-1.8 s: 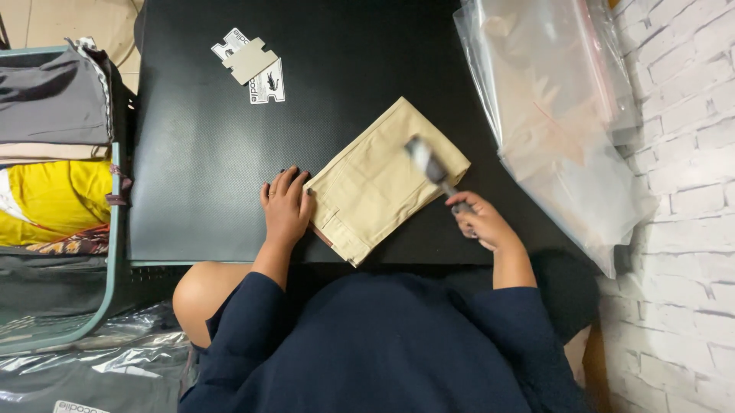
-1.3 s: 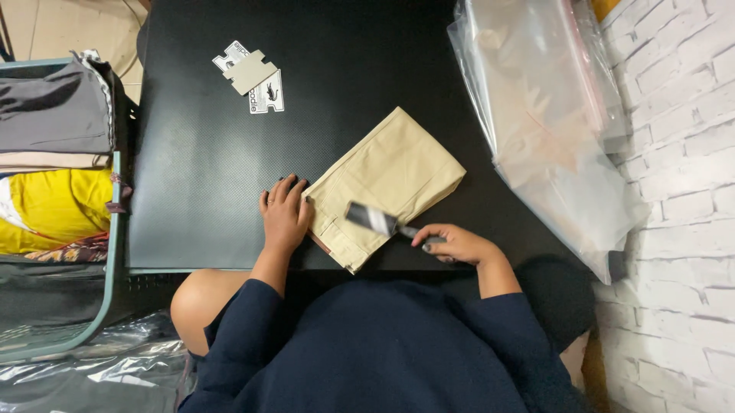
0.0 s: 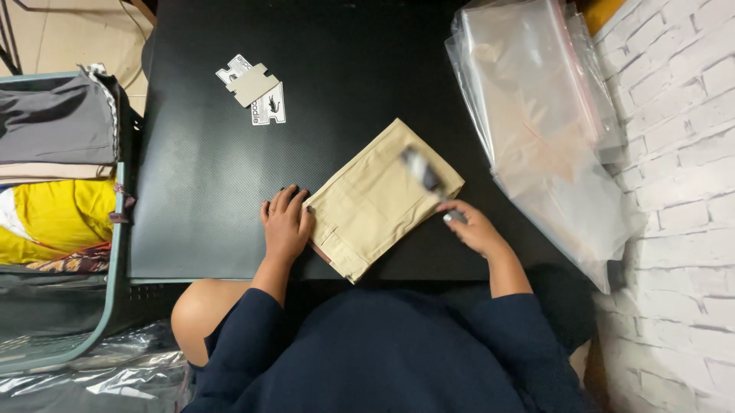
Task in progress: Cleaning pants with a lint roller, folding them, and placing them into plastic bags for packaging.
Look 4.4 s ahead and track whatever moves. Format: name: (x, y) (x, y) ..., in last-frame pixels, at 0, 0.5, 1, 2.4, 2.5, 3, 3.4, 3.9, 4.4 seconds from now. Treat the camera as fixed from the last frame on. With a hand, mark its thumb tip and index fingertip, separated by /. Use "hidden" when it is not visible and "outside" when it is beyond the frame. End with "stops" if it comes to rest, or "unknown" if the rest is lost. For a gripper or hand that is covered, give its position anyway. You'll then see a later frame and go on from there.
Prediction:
lint roller: (432, 182) (488, 98) (471, 104) stops
beige pants: (379, 198) (379, 198) (379, 198) (379, 198) (379, 198) (379, 198) (379, 198) (379, 190) (450, 205)
clear plastic bag: hidden hidden hidden (464, 196) (446, 196) (269, 161) (302, 163) (310, 156) (299, 167)
left hand: (308, 210)/(306, 192) (310, 210)/(307, 193) (309, 212)/(307, 193) (390, 202)/(364, 162) (385, 202)/(377, 166) (213, 204)/(203, 209) (252, 218)/(224, 202) (296, 245)/(288, 241) (317, 251)/(312, 242)
right hand: (447, 220)/(439, 208) (502, 74)/(491, 78) (525, 146)/(560, 124) (509, 185)/(507, 192) (483, 191)/(480, 197) (436, 205)/(442, 171) (436, 226)/(445, 218) (384, 206)/(421, 181) (470, 200)/(462, 169)

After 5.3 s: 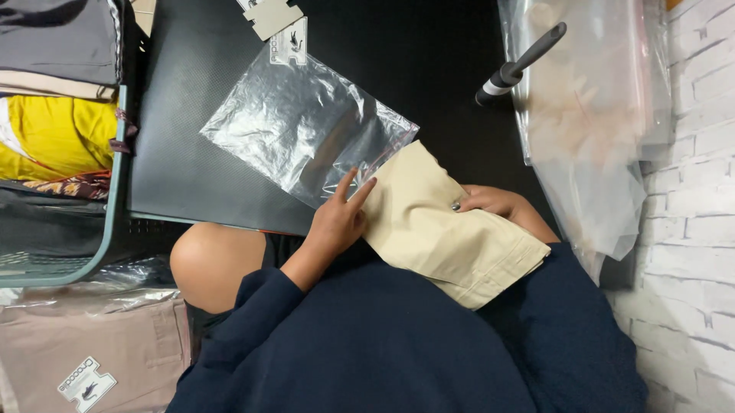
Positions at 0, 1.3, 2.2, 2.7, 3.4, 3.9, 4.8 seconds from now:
beige pants: (442, 227) (392, 186) (263, 123) (260, 127) (261, 123) (262, 124) (276, 131)
clear plastic bag: (308, 128) (299, 123) (273, 125) (268, 128) (267, 120) (271, 123) (277, 128)
Crocodile brand card: (288, 44) (288, 44) (288, 44) (306, 44) (375, 181) (322, 173) (286, 103)
left hand: (356, 216)/(374, 180) (358, 214)/(350, 213) (346, 196)/(342, 187) (341, 189)/(343, 185) (345, 192)/(342, 189) (345, 197)/(341, 196) (357, 212)/(353, 162)
right hand: (454, 211)/(439, 199) (457, 232)/(475, 205) (303, 45)/outside (321, 49)/(323, 23) (399, 193)/(404, 187) (361, 186)/(353, 182) (370, 109)/(374, 94)

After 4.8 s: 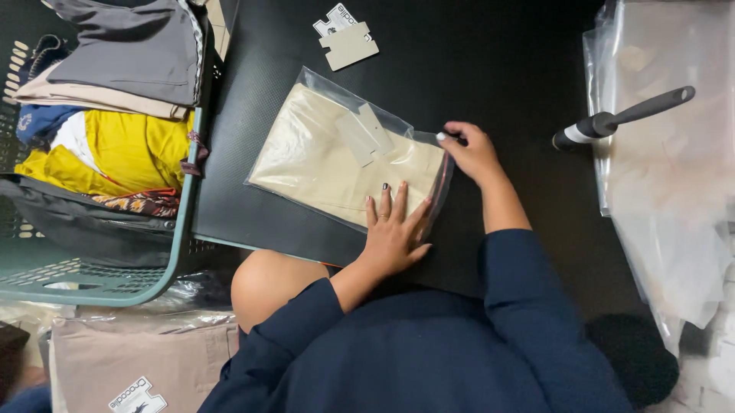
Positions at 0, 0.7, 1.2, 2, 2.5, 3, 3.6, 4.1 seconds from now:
lint roller: (610, 123) (610, 123) (553, 94) (468, 117) (431, 136) (421, 148) (457, 123) (466, 141)
beige pants: (345, 157) (432, 162) (424, 156) stops
clear plastic bag: (348, 155) (438, 170) (428, 166) (429, 162) stops
Crocodile brand card: (365, 134) (468, 178) (461, 178) stops
left hand: (426, 249)/(429, 199) (363, 216)/(379, 209) (334, 201)/(338, 178) (332, 188)/(330, 182) (331, 187)/(328, 182) (332, 187)/(328, 183) (335, 188)/(332, 184) (335, 186)/(334, 183)
right hand: (441, 140)/(445, 124) (539, 238)/(540, 214) (552, 113)/(546, 99) (480, 163)/(474, 143) (463, 179)/(455, 165) (458, 189)/(452, 176) (468, 169)/(468, 152) (485, 194)/(486, 176)

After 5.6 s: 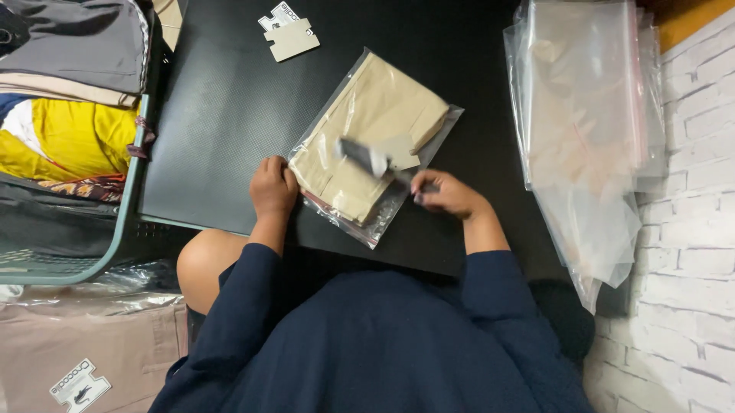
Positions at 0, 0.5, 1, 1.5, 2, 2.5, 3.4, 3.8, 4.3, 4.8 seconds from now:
lint roller: (384, 170) (378, 195) (384, 204) (397, 218) (396, 219) (399, 218) (413, 169) (442, 144) (459, 173) (514, 181)
beige pants: (367, 138) (367, 138) (367, 138) (367, 138) (367, 138) (367, 138) (367, 138) (367, 138) (369, 137) (380, 147)
left hand: (285, 171)/(284, 168) (286, 170)/(284, 167) (285, 169)/(284, 168) (286, 169)/(284, 166) (286, 169)/(284, 166) (286, 169)/(285, 166) (287, 167)/(285, 165) (286, 168)/(285, 166) (308, 172)/(292, 169) (341, 201)/(335, 199)
right hand: (416, 205)/(413, 193) (414, 215)/(408, 209) (420, 225)/(416, 218) (429, 244)/(428, 235) (427, 248)/(428, 237) (432, 246)/(429, 235) (426, 215)/(423, 200) (437, 191)/(440, 177) (464, 223)/(458, 210) (395, 227)/(410, 192)

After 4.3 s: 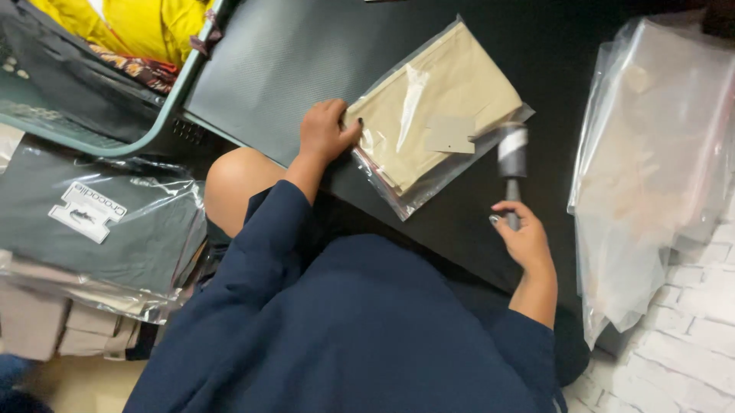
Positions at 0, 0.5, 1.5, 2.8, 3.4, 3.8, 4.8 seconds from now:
lint roller: (512, 172) (561, 199) stops
beige pants: (431, 109) (437, 124) (71, 227) (83, 201) stops
clear plastic bag: (434, 115) (434, 127) (78, 229) (87, 200) stops
Crocodile brand card: (450, 134) (453, 140) (62, 209) (52, 202) stops
gray pants: hidden hidden hidden outside (399, 107) (480, 132) (421, 113)
left hand: (360, 124)/(344, 116) (384, 163)/(378, 159) (152, 275)/(132, 266) outside (434, 247)/(420, 247) (412, 244)/(420, 247) (257, 75)/(241, 64)
right hand: (494, 224)/(493, 210) (425, 207)/(451, 178) (375, 141)/(367, 116) (378, 145)/(377, 119) (483, 118)/(434, 104) (522, 108)/(542, 80) (537, 217)/(543, 217)

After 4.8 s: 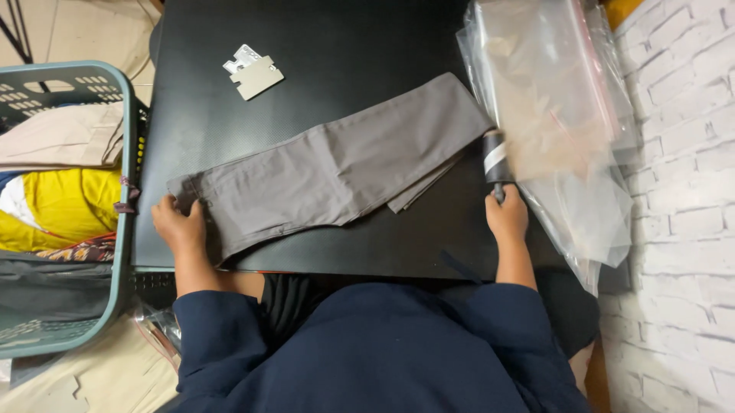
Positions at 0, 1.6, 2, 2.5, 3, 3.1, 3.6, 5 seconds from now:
lint roller: (497, 172) (667, 185) (539, 175) (597, 190) (675, 161) (621, 160) (541, 138) (638, 190)
gray pants: (333, 170) (297, 174) (321, 193) (322, 194) (314, 207) (317, 207) (318, 206) (354, 184)
left hand: (195, 201)/(178, 200) (9, 227)/(29, 250) (131, 213)/(108, 209) (129, 266)/(109, 266) (59, 276)/(51, 263) (83, 267)/(73, 261) (257, 218)/(242, 191) (253, 207)/(247, 200)
right hand: (491, 196)/(497, 193) (588, 153)/(590, 143) (529, 184)/(541, 190) (571, 199)/(565, 190) (634, 179)/(627, 170) (600, 175)/(594, 173) (515, 145)/(517, 136) (613, 187)/(615, 205)

